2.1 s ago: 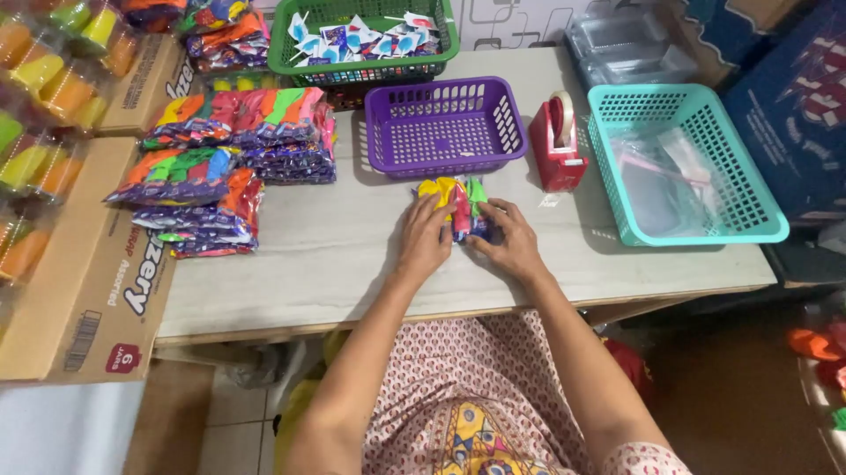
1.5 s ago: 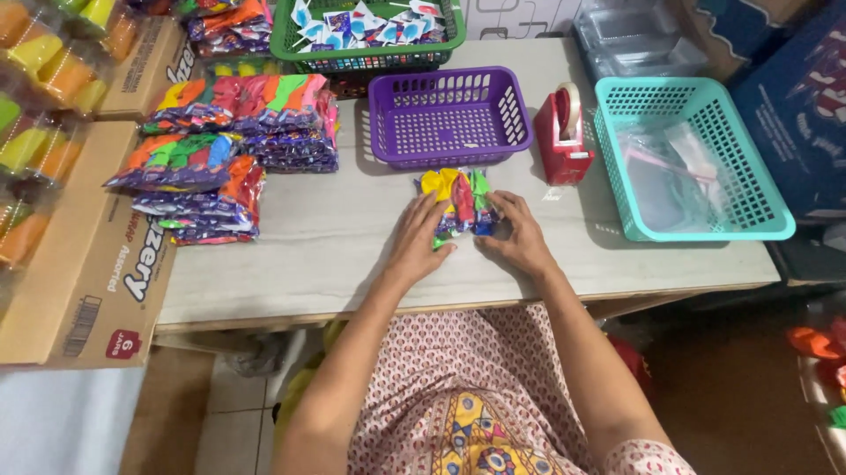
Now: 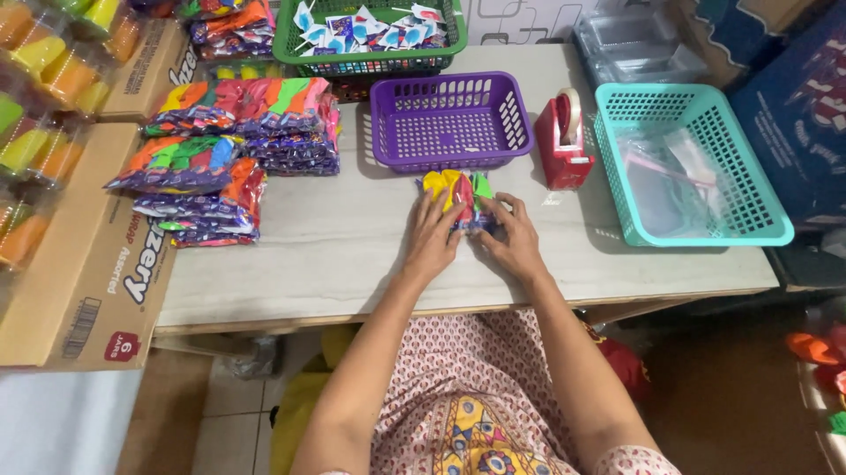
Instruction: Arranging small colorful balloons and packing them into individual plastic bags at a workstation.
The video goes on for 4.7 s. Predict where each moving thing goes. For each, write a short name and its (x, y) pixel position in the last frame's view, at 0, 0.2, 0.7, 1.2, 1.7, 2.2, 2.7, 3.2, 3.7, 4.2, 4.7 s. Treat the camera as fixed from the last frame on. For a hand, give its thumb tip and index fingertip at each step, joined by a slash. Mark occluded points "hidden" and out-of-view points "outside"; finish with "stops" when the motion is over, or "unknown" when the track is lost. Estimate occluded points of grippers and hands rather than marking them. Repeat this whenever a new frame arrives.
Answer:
left hand: (461, 234)/(465, 204) (460, 234)/(463, 207) (467, 231)/(469, 206) (480, 233)/(484, 199) (472, 224)/(480, 208) (469, 245)/(467, 205) (441, 251)/(437, 218) (431, 247)/(437, 231) (441, 242)/(442, 207) (445, 237)/(448, 206) (454, 232)/(465, 210)
right hand: (476, 234)/(481, 199) (482, 229)/(481, 199) (483, 227)/(482, 206) (489, 222)/(488, 207) (495, 222)/(495, 218) (489, 232)/(498, 216) (459, 244)/(479, 199) (439, 234)/(455, 198) (454, 239)/(465, 197) (465, 240)/(476, 198) (479, 229)/(479, 201)

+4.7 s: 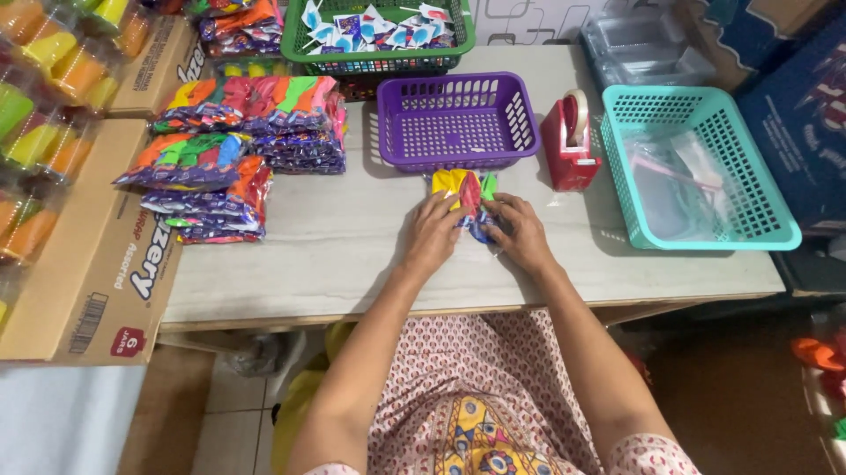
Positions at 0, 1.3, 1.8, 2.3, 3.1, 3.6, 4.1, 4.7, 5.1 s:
left hand: (458, 232)/(469, 211) (439, 251)/(432, 221) (432, 247)/(433, 224) (435, 249)/(431, 220) (478, 240)/(480, 203) (492, 217)/(502, 205) (489, 226)/(499, 206) (491, 248)/(499, 203) (451, 248)/(451, 210)
right hand: (483, 230)/(483, 202) (471, 252)/(468, 242) (444, 246)/(437, 234) (463, 260)/(453, 244) (499, 250)/(496, 241) (506, 247)/(501, 231) (506, 248)/(501, 230) (505, 248)/(501, 234) (494, 251)/(491, 239)

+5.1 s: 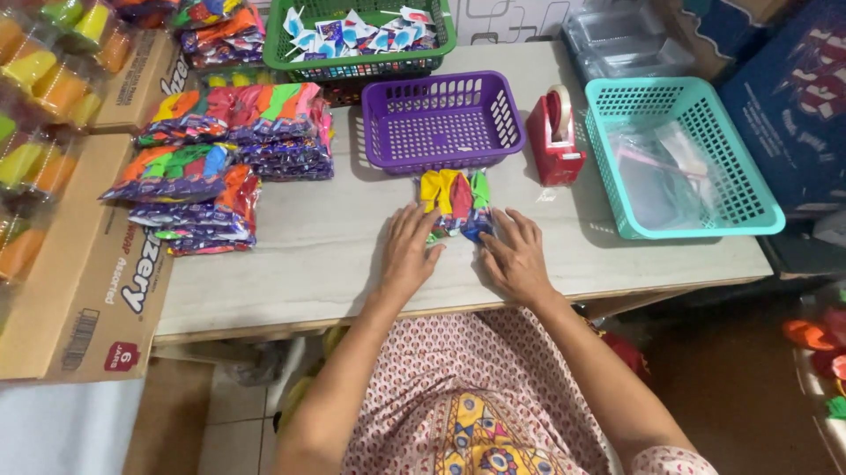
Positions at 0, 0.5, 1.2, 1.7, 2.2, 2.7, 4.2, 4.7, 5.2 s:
left hand: (440, 247)/(438, 210) (424, 248)/(427, 226) (438, 240)/(438, 217) (456, 240)/(452, 199) (456, 240)/(449, 202) (465, 236)/(454, 194) (466, 217)/(464, 185) (467, 217)/(465, 187) (461, 224)/(455, 195)
right hand: (483, 248)/(480, 236) (436, 249)/(431, 238) (457, 240)/(456, 223) (460, 232)/(461, 208) (459, 235)/(460, 209) (476, 236)/(478, 220) (475, 244)/(474, 211) stops

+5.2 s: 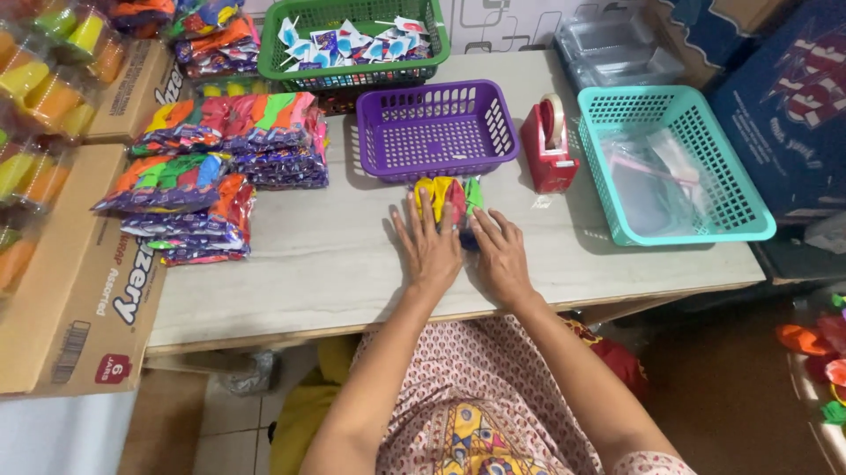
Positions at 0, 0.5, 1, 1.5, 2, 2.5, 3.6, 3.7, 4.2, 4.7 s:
left hand: (456, 230)/(449, 202) (456, 234)/(448, 208) (446, 248)/(456, 225) (434, 260)/(442, 248) (426, 259)/(430, 251) (447, 258)/(427, 236) (423, 266)/(428, 248) (415, 269)/(426, 254) (411, 258)/(425, 258) (412, 257)/(415, 260)
right hand: (471, 249)/(469, 219) (478, 242)/(471, 225) (468, 246)/(471, 224) (469, 250)/(469, 242) (471, 248)/(469, 238) (461, 249)/(465, 229) (477, 253)/(476, 239) (480, 253)/(477, 240) (486, 256)/(473, 251) (476, 262)/(471, 258)

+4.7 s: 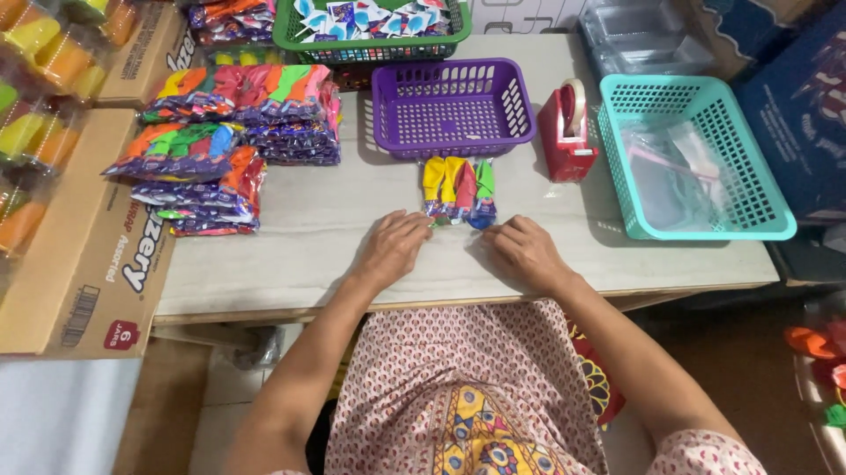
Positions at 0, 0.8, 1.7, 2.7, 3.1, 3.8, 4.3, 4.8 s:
left hand: (422, 239)/(425, 242) (426, 235)/(426, 236) (425, 244)/(426, 243) (426, 238)/(424, 236) (429, 218)/(425, 218) (425, 203)/(423, 208) stops
right hand: (488, 247)/(484, 242) (488, 239)/(479, 236) (499, 241)/(502, 234) (497, 228)/(493, 226) (495, 221)/(494, 220) (494, 206)/(496, 205) stops

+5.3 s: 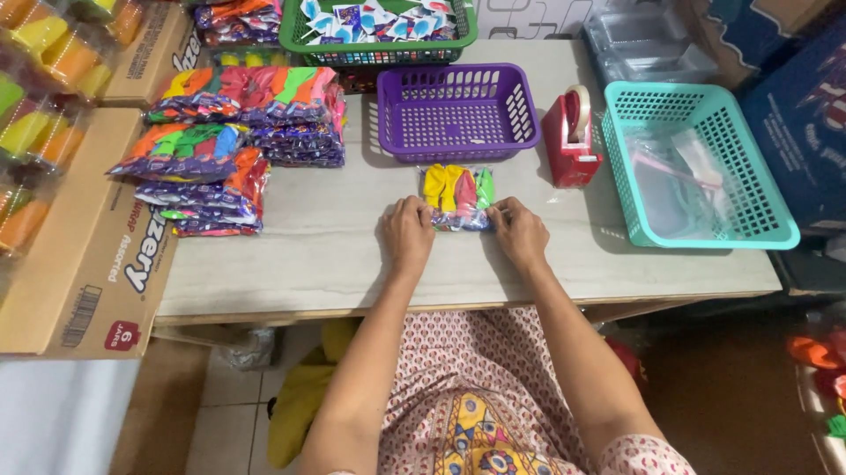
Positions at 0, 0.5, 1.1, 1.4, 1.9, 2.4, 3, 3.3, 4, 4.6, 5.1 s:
clear plastic bag of colorful balloons: (459, 197) (457, 197) (458, 197) (456, 196) (457, 196) (459, 197) (458, 197) (460, 199) (488, 204) stops
left hand: (427, 211)/(423, 214) (429, 211)/(431, 206) (426, 210)/(430, 204) (424, 209)/(427, 204) (438, 217)/(443, 202) (457, 209)/(459, 178) (460, 208)/(464, 173) (463, 210)/(465, 175) (488, 211)/(491, 182) (487, 218)/(495, 188) (481, 217)/(486, 189)
right hand: (492, 209)/(496, 212) (490, 210)/(499, 211) (491, 206)/(498, 216) (476, 212)/(493, 216) (479, 212)/(496, 215) (480, 211)/(495, 215) (482, 212)/(493, 214) (509, 211)/(510, 204) (506, 250)/(505, 228) (503, 246)/(507, 220) (484, 233)/(508, 219)

